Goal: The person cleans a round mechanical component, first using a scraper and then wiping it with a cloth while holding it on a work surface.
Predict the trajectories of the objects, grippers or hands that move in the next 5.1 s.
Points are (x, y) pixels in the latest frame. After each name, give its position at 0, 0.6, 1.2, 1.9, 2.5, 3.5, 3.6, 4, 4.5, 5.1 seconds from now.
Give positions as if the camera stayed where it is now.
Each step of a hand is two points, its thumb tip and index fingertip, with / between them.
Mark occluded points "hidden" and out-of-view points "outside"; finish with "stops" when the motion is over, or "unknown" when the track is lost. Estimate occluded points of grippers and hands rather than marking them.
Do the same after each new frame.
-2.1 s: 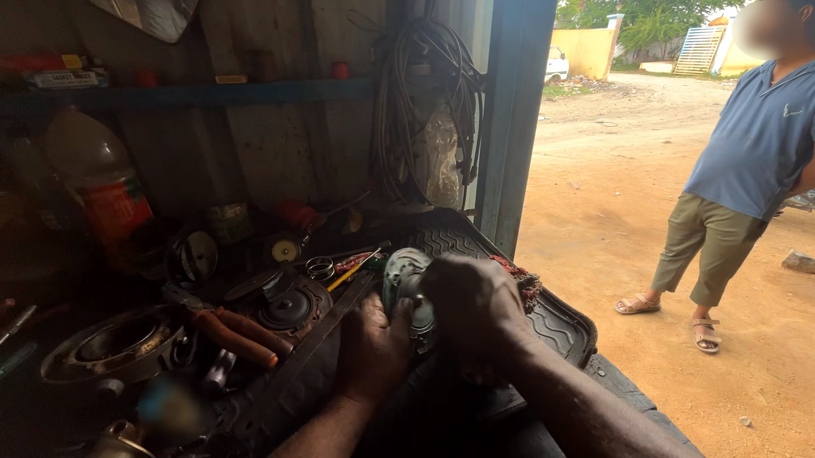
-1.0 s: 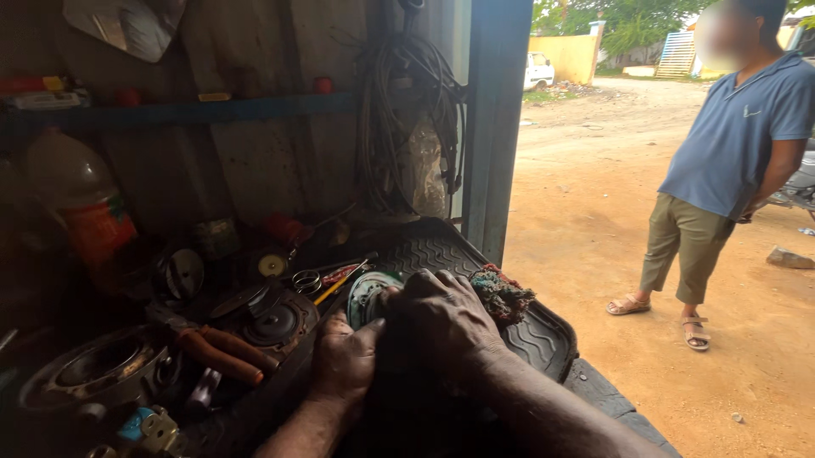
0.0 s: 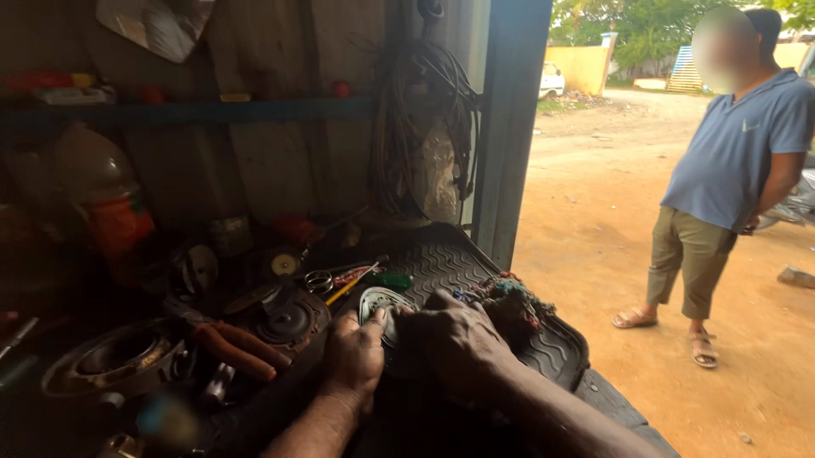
round greenish metal disc component: (383, 316) (393, 321) (393, 311) (408, 294) (401, 324) (388, 305) (390, 303) (391, 300) (378, 317) (362, 312)
left hand: (379, 309)/(389, 309) (366, 299)/(381, 308) (366, 298)/(380, 309) (397, 295)/(406, 313) (375, 299)/(389, 316) (366, 302)/(344, 282) (370, 302)/(344, 281) (391, 297)/(366, 283) (370, 300)/(349, 283) (349, 296)/(350, 283)
right hand: (413, 337)/(405, 329) (425, 316)/(417, 299) (404, 353)/(387, 340) (411, 322)/(416, 328) (449, 304)/(468, 307) (406, 331)/(414, 317) (409, 330)/(413, 325) (408, 322)/(427, 332) (469, 282)/(482, 281) (447, 321)/(443, 310)

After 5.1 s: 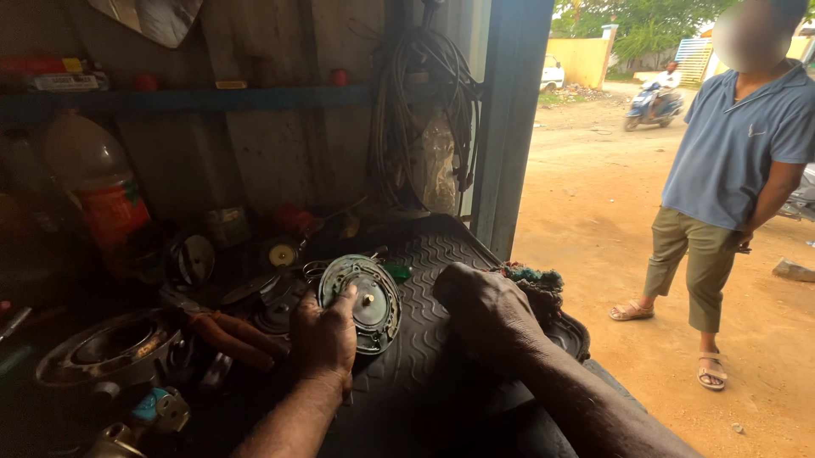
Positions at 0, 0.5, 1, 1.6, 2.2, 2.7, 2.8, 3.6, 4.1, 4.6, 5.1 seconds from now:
round greenish metal disc component: (362, 303) (396, 315) (394, 301) (378, 307) (367, 313) (397, 296) (394, 302) (336, 279) (295, 263) (267, 230) (254, 223)
dirty multicoloured rag: (536, 291) (536, 291) (536, 291) (536, 291) (536, 291) (441, 252) (440, 254) (416, 250) (508, 275) (433, 291) (330, 393)
left hand: (349, 286)/(349, 273) (383, 301)/(391, 286) (416, 306)/(419, 280) (367, 287)/(357, 289) (358, 294)/(366, 281) (399, 316)/(406, 290) (403, 323)/(413, 296) (378, 311)/(386, 309) (268, 251)/(270, 233) (236, 225)/(240, 211) (228, 214)/(221, 215)
right hand: (448, 312)/(444, 301) (470, 328)/(449, 283) (412, 293)/(396, 278) (465, 283)/(461, 286) (451, 340)/(433, 317) (428, 319)/(397, 281) (430, 316)/(402, 291) (421, 308)/(392, 277) (447, 320)/(460, 266) (419, 317)/(408, 289) (337, 429)/(334, 403)

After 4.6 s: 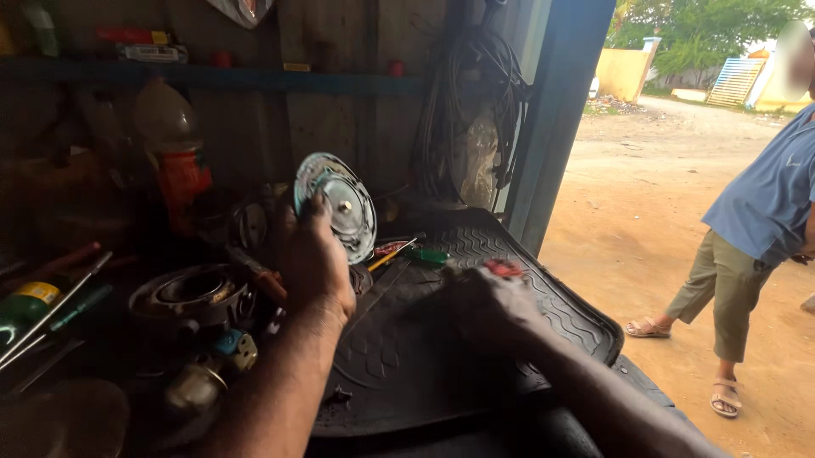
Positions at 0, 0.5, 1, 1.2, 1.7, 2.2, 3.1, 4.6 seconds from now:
round greenish metal disc component: (337, 207) (324, 200) (328, 198) (381, 241) (415, 287) (427, 285) (432, 283) (479, 332)
dirty multicoloured rag: (497, 276) (426, 341) (421, 276) (435, 306) (478, 278) (490, 248) (646, 374) (469, 247)
left hand: (315, 199)/(314, 188) (304, 189)/(295, 189) (309, 192)/(308, 184) (369, 232)/(371, 214) (418, 285)/(416, 265) (423, 282)/(424, 270) (427, 278)/(425, 261) (471, 310)/(478, 295)
right hand: (462, 304)/(452, 278) (387, 393)/(384, 371) (396, 316)/(402, 279) (450, 326)/(411, 319) (500, 291)/(491, 253) (478, 286)/(474, 250) (659, 426)/(641, 395) (515, 272)/(530, 245)

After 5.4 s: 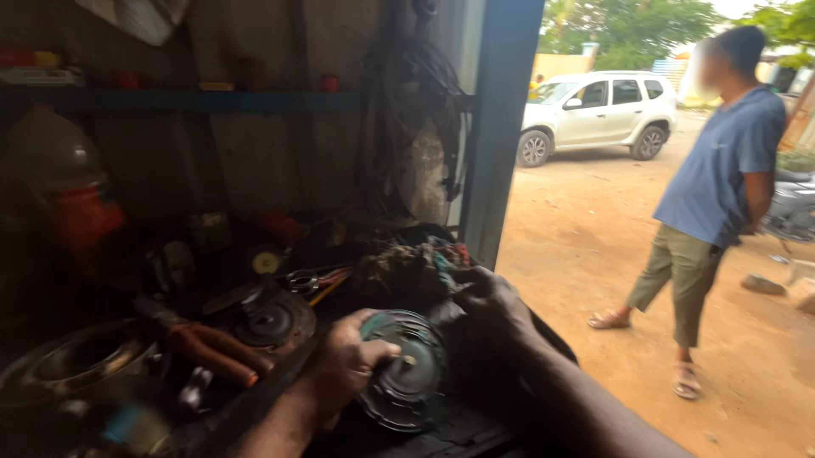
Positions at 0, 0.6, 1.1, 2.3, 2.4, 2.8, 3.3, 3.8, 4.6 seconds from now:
round greenish metal disc component: (401, 369) (412, 373) (410, 389) (369, 325) (362, 333) (369, 329) (386, 340) (392, 338) (414, 357)
long flat black scraper blade: hidden hidden hidden (526, 258) (463, 411) (587, 284) (577, 287) (541, 277) (627, 296)
left hand: (391, 345)/(401, 326) (395, 359)/(401, 337) (397, 359)/(404, 315) (362, 319)/(355, 285) (360, 322)/(347, 287) (364, 321)/(350, 298) (381, 331)/(371, 317) (388, 330)/(386, 312) (409, 368)/(421, 365)
right hand: (464, 297)/(457, 279) (412, 287)/(400, 280) (343, 329)/(333, 324) (468, 341)/(463, 334) (487, 330)/(460, 321) (450, 332)/(443, 316) (436, 329)/(438, 322) (431, 337)/(438, 338) (485, 289)/(484, 286)

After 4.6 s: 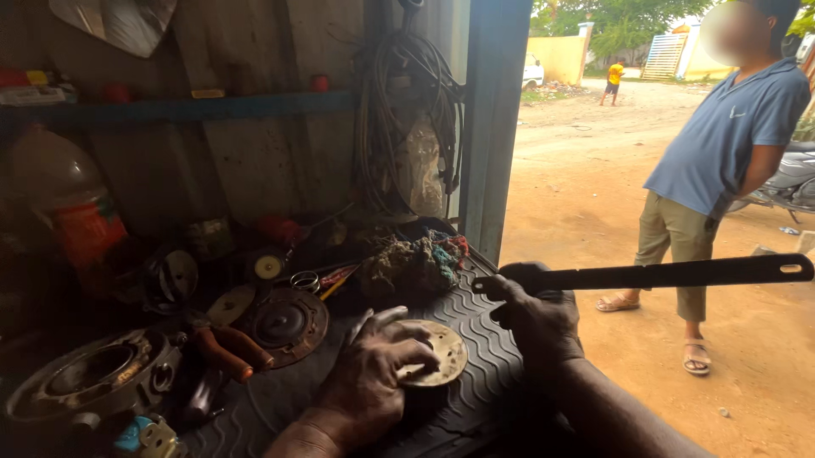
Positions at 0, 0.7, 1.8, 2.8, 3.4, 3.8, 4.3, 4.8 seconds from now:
round greenish metal disc component: (429, 352) (404, 322) (405, 343) (408, 368) (418, 365) (417, 364) (419, 372) (418, 374)
long flat black scraper blade: (643, 276) (631, 268) (575, 294) (560, 251) (456, 319) (435, 339) (439, 350) (437, 362)
left hand: (425, 364)/(437, 360) (390, 309)/(399, 307) (390, 332)/(396, 317) (388, 349)/(389, 338) (437, 376)/(408, 324) (434, 370)/(401, 337) (438, 378)/(407, 343) (440, 384)/(408, 344)
right hand: (497, 279)/(495, 276) (488, 289)/(490, 289) (448, 350)/(449, 345) (501, 310)/(498, 307) (470, 343)/(458, 307) (461, 372)/(458, 358) (476, 407)/(476, 398) (480, 436)/(468, 409)

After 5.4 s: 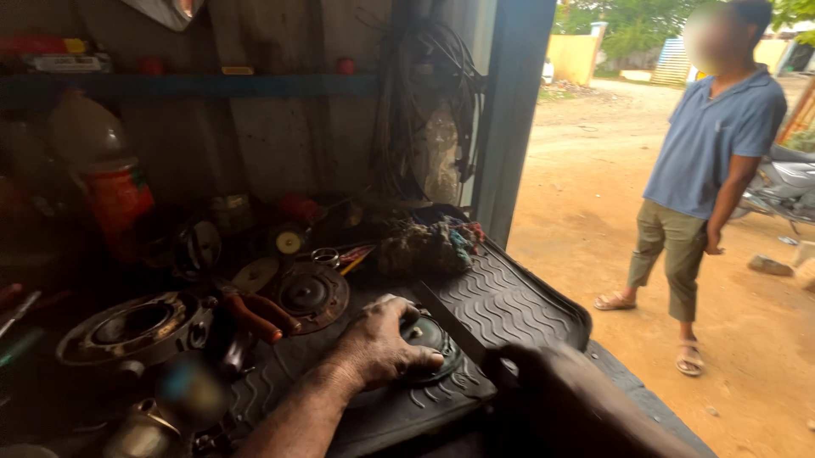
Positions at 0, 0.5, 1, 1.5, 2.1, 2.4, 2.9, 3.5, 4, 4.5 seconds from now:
round greenish metal disc component: (427, 345) (427, 340) (433, 339) (425, 330) (427, 320) (424, 322) (412, 319) (425, 315) (412, 321) (419, 320)
long flat black scraper blade: (458, 333) (469, 343) (496, 215) (496, 226) (507, 212) (485, 212) (500, 208) (495, 208) (509, 206) (506, 205)
left hand: (443, 364)/(414, 315) (444, 359)/(415, 309) (431, 370)/(428, 316) (443, 353)/(436, 311) (435, 348)/(423, 306) (442, 327)/(419, 305) (419, 350)/(404, 305) (438, 333)/(424, 304) (420, 341)/(416, 298) (430, 342)/(416, 304)
right hand: (492, 389)/(487, 368) (511, 415)/(498, 387) (468, 256)/(472, 251) (454, 304)/(452, 300) (459, 293)/(457, 288) (450, 298)/(449, 291) (445, 295)/(443, 289) (459, 288)/(453, 269) (475, 288)/(475, 272) (470, 287)/(469, 277)

